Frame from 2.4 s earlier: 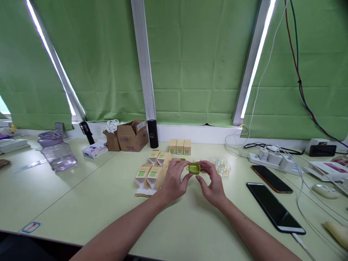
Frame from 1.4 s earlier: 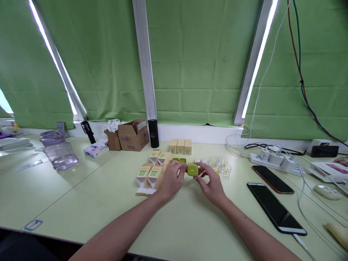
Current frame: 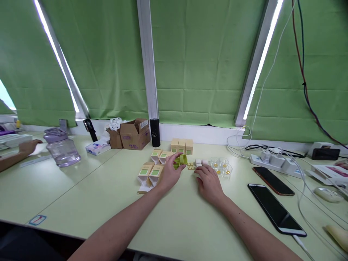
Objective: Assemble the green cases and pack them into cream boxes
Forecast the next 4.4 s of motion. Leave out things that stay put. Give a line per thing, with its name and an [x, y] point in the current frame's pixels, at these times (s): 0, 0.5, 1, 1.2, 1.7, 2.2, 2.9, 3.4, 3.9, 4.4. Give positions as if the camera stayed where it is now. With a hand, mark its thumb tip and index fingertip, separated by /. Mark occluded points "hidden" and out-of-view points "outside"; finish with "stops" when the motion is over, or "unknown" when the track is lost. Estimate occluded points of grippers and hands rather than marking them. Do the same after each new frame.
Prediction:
green plastic case: [183, 159] [184, 160] [184, 159] [184, 160] [183, 159] [185, 160] [190, 164] [192, 166] [193, 168] [195, 171]
left hand: [184, 165]/[182, 154] [184, 165]/[183, 154] [183, 163]/[181, 154] [184, 164]/[182, 154] [183, 163]/[181, 153] [185, 164]/[183, 154] [190, 170]/[189, 159] [191, 172]/[191, 161] [193, 173]/[193, 162] [196, 177]/[196, 165]
right hand: [200, 179]/[194, 174] [195, 178]/[191, 175] [196, 180]/[192, 182] [196, 185]/[192, 185] [197, 186]/[192, 185] [201, 176]/[194, 175] [202, 168]/[199, 165] [203, 166]/[202, 168] [199, 171]/[199, 168] [201, 172]/[196, 170]

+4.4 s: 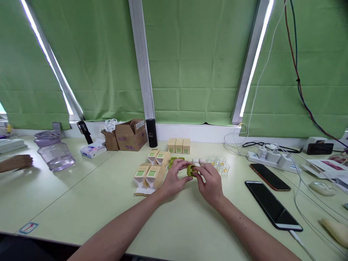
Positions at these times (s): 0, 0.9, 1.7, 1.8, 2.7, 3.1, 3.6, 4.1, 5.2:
left hand: [193, 177]/[192, 165] [193, 179]/[194, 166] [190, 172]/[189, 161] [187, 168]/[188, 164] [188, 169]/[187, 174] [188, 169]/[187, 173] [187, 169]/[187, 173] stops
right hand: [197, 172]/[193, 170] [196, 173]/[192, 172] [197, 175]/[194, 163] [198, 174]/[195, 162] [196, 177]/[191, 165] stops

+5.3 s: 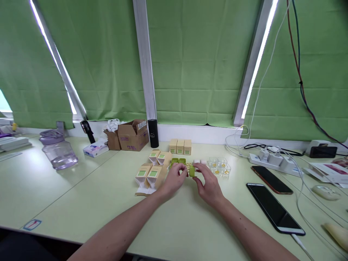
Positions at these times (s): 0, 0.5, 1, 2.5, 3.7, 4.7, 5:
green plastic case: [192, 171] [194, 169] [192, 170] [192, 170] [194, 174] [185, 163] [185, 164]
left hand: [186, 169]/[187, 174] [183, 167]/[185, 168] [188, 177]/[191, 164] [189, 174]/[193, 163] [189, 177]/[197, 168] [189, 170]/[184, 159] [189, 170]/[183, 159]
right hand: [196, 177]/[193, 165] [198, 175]/[193, 163] [196, 176]/[192, 169] [196, 175]/[189, 171] [199, 167]/[198, 174] [200, 172]/[197, 166] [200, 168]/[197, 167]

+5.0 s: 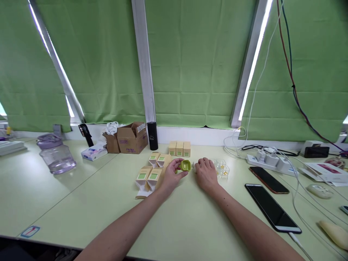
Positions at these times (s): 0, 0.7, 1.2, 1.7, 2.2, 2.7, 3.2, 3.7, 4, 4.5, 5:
green plastic case: [185, 166] [183, 163] [184, 164] [185, 165] [186, 167] [189, 170] [190, 171] [190, 172] [191, 172] [192, 170] [188, 167]
left hand: [189, 172]/[183, 161] [186, 169]/[181, 158] [187, 170]/[182, 159] [186, 171]/[183, 160] [186, 174]/[185, 162] [189, 177]/[188, 165] [191, 179]/[190, 167] [192, 180]/[190, 167] [193, 179]/[191, 168] [193, 175]/[193, 163] [190, 170]/[188, 160]
right hand: [200, 170]/[196, 169] [200, 167]/[198, 168] [197, 172]/[199, 167] [195, 173]/[197, 167] [196, 170]/[197, 166] [194, 171]/[193, 169] [194, 171]/[192, 170] [194, 170]/[192, 171] [194, 170]/[192, 168] [196, 168]/[195, 168] [193, 172]/[193, 169]

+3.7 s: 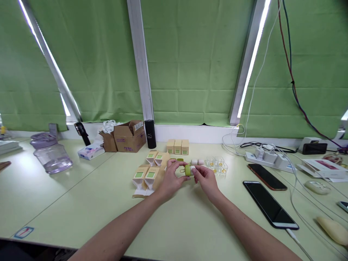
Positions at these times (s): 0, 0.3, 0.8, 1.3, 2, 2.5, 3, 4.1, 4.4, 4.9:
left hand: [189, 178]/[187, 165] [191, 178]/[188, 166] [190, 173]/[190, 161] [187, 168]/[185, 158] [191, 171]/[192, 163] [190, 169]/[190, 162] [191, 169]/[189, 161] [194, 172]/[193, 163] stops
right hand: [192, 168]/[190, 169] [192, 168]/[189, 167] [193, 166]/[193, 166] [190, 170]/[191, 167] [191, 176]/[186, 166] [191, 174]/[186, 164] [191, 174]/[185, 163] [193, 176]/[186, 166] stops

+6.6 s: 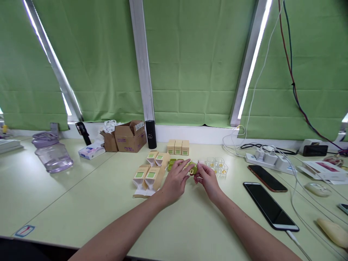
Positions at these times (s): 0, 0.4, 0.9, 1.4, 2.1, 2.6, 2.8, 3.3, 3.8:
green plastic case: [194, 170] [190, 168] [185, 162] [181, 160] [178, 158] [178, 158] [179, 159] [182, 162] [184, 165]
clear plastic shell with yellow detail: hidden hidden hidden hidden [189, 180] [193, 173] [192, 170] stops
left hand: [187, 175]/[196, 165] [189, 174]/[192, 162] [187, 164]/[185, 162] [183, 161]/[184, 165] [181, 160]/[181, 163] [180, 160]/[180, 163] [181, 160]/[181, 162] [185, 163]/[184, 163] [188, 166]/[186, 163]
right hand: [198, 164]/[195, 169] [198, 166]/[194, 171] [203, 168]/[201, 167] [220, 172]/[215, 171] [194, 186]/[189, 172] [193, 172]/[191, 167] [197, 167]/[193, 168] [193, 172]/[193, 166] [193, 173]/[192, 167]

